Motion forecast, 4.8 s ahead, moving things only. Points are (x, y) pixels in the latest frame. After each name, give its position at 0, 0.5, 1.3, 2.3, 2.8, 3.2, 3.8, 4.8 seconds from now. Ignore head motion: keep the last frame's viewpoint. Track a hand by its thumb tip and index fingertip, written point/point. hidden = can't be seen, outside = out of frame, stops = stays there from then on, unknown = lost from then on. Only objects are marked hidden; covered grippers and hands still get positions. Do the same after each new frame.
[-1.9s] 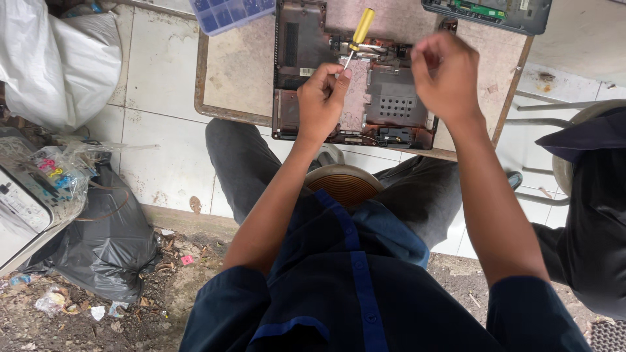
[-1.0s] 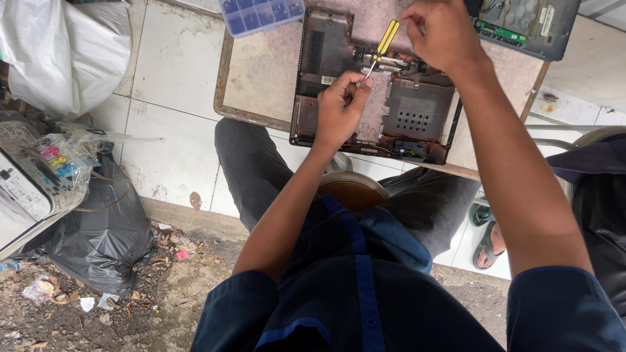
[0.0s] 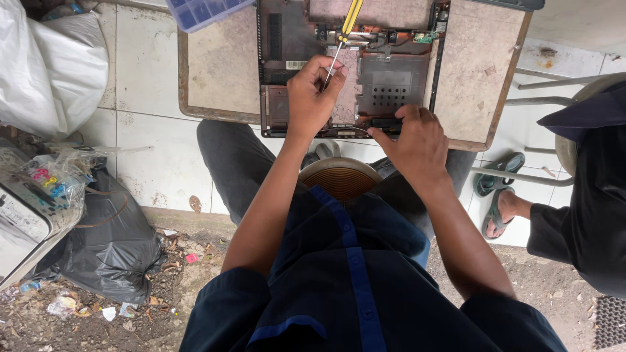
small yellow and black screwdriver: (346, 30) (346, 32) (388, 71) (341, 40) (322, 32) (320, 30) (329, 36) (331, 36)
black laptop speaker with wire: (387, 125) (395, 135) (391, 106) (359, 87) (348, 73) (349, 74) (356, 80) (354, 82)
left hand: (345, 71)/(342, 72) (345, 70)/(342, 72) (369, 101)/(370, 98) (363, 95)/(350, 90) (353, 81)/(338, 76) (349, 80)/(336, 76) (356, 87)/(340, 83) (357, 90)/(340, 83)
right hand: (373, 131)/(401, 117) (386, 131)/(391, 127) (398, 109)/(402, 92) (370, 113)/(374, 106) (368, 116)/(369, 115) (355, 108)/(360, 99) (372, 99)/(372, 102) (375, 102)/(377, 103)

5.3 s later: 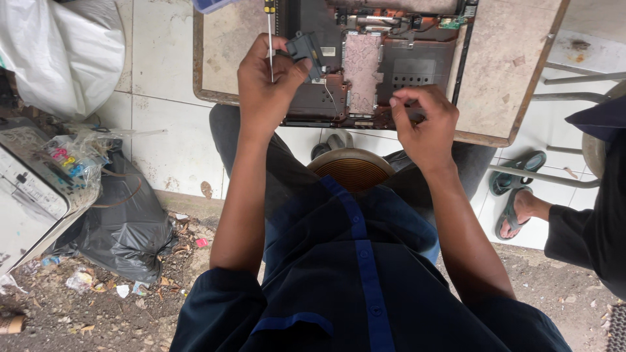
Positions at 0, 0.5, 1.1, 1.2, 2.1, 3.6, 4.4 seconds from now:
small yellow and black screwdriver: (270, 12) (287, 25) (251, 28) (258, 35) (310, 97) (282, 120) hidden
black laptop speaker with wire: (305, 54) (312, 68) (297, 76) (294, 87) (294, 87) hidden hidden
left hand: (306, 62)/(291, 54) (320, 80)/(303, 74) (253, 61)/(276, 65) (256, 78)/(279, 74) (289, 120)/(293, 111) (289, 119)/(288, 119) (272, 119)/(280, 117)
right hand: (395, 98)/(396, 97) (364, 113)/(373, 94) (330, 90)/(329, 81) (334, 85)/(334, 75) (284, 100)/(291, 103) (284, 118)/(288, 127) (254, 130)/(283, 117)

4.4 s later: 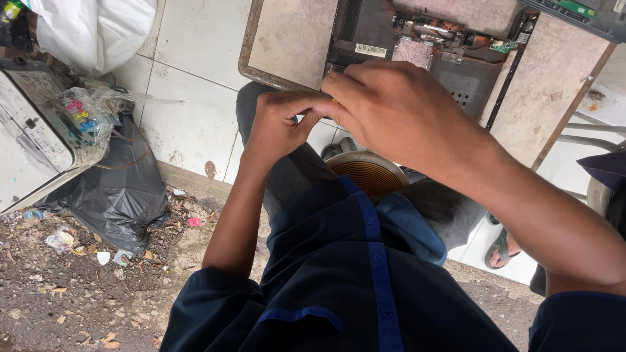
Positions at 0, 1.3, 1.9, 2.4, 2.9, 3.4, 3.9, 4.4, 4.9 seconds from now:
small yellow and black screwdriver: hidden hidden hidden (322, 119) (321, 118) (327, 116) (324, 117) (320, 117) (312, 99)
left hand: (322, 104)/(332, 103) (335, 115)/(325, 90) (328, 118)/(323, 91) (306, 112)/(313, 119) (317, 109)/(314, 121) (322, 111)/(324, 113) (320, 106)/(316, 113) (334, 113)/(308, 116) (320, 102)/(308, 104)
right hand: (317, 109)/(349, 101) (361, 106)/(342, 102) (348, 112)/(357, 132) (328, 126)/(309, 114) (319, 143)/(313, 110) (307, 129)/(328, 110) (324, 110)/(325, 114) (300, 140)/(312, 108) (324, 117)/(325, 104)

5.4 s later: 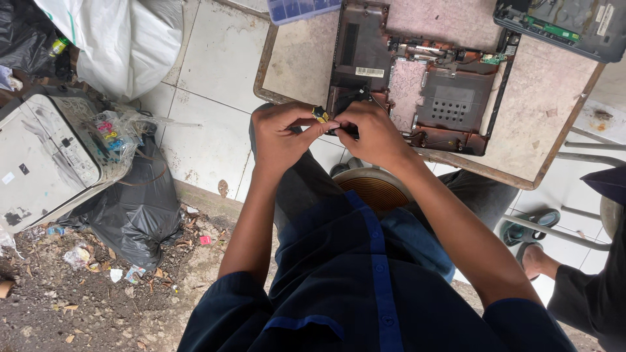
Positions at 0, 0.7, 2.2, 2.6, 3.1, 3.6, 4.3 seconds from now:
small yellow and black screwdriver: (321, 116) (329, 114) (286, 112) (294, 113) (333, 103) stops
left hand: (330, 118)/(317, 121) (336, 119)/(334, 116) (307, 122)/(298, 116) (314, 119)/(309, 115) (333, 116)/(340, 109) stops
right hand: (339, 133)/(336, 128) (346, 129)/(340, 123) (327, 131)/(334, 128) (337, 123)/(334, 122) (330, 111)/(326, 92) (334, 109)/(329, 95) (329, 111)/(324, 94)

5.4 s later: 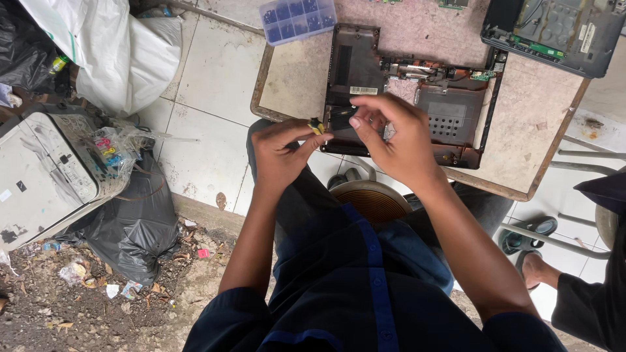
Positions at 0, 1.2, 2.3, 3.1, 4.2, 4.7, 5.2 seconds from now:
small yellow and black screwdriver: (317, 128) (348, 109) (418, 17) (346, 103) (375, 103) (401, 84) outside
black laptop speaker with wire: (342, 116) (376, 119) (400, 137) (397, 136) (444, 125) (480, 121) (571, 52)
black laptop speaker with wire: hidden hidden (373, 126) (370, 124) (394, 124) (444, 110) (527, 25)
left hand: (325, 133)/(320, 130) (356, 129)/(357, 120) (409, 28)/(404, 30) (354, 118)/(355, 116) (395, 139)/(393, 109) (427, 114)/(430, 99) (511, 33)/(501, 14)
right hand: (353, 121)/(351, 102) (385, 135)/(381, 130) (400, 133)/(401, 125) (397, 133)/(399, 127) (453, 130)/(440, 121) (459, 121)/(457, 120) (545, 42)/(547, 44)

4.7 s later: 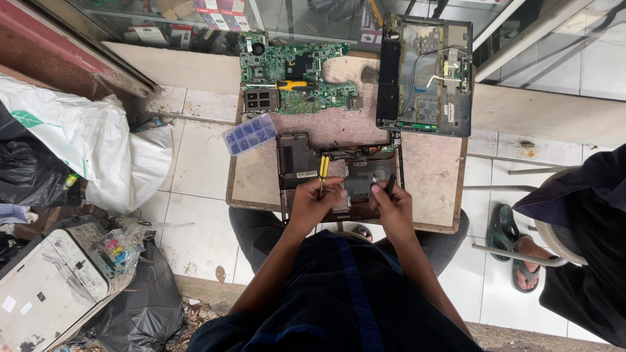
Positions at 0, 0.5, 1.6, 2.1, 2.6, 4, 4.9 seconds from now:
small yellow and black screwdriver: (323, 174) (334, 128) (307, 170) (305, 173) (306, 179) (308, 188) (298, 224)
black laptop speaker with wire: (390, 184) (413, 144) (383, 171) (378, 175) (351, 185) (361, 190) (348, 213)
black laptop speaker with wire: (356, 186) (376, 138) (337, 168) (336, 172) (333, 178) (323, 199) hidden
left hand: (345, 191)/(345, 180) (367, 145)/(360, 134) (331, 175)/(326, 168) (328, 176)/(325, 172) (330, 181)/(327, 173) (333, 193)/(324, 182) (333, 215)/(329, 214)
right hand: (374, 187)/(374, 187) (392, 143)/(395, 144) (373, 178)/(369, 161) (379, 181)/(372, 163) (356, 190)/(364, 187) (371, 193)/(371, 187) (359, 211)/(363, 208)

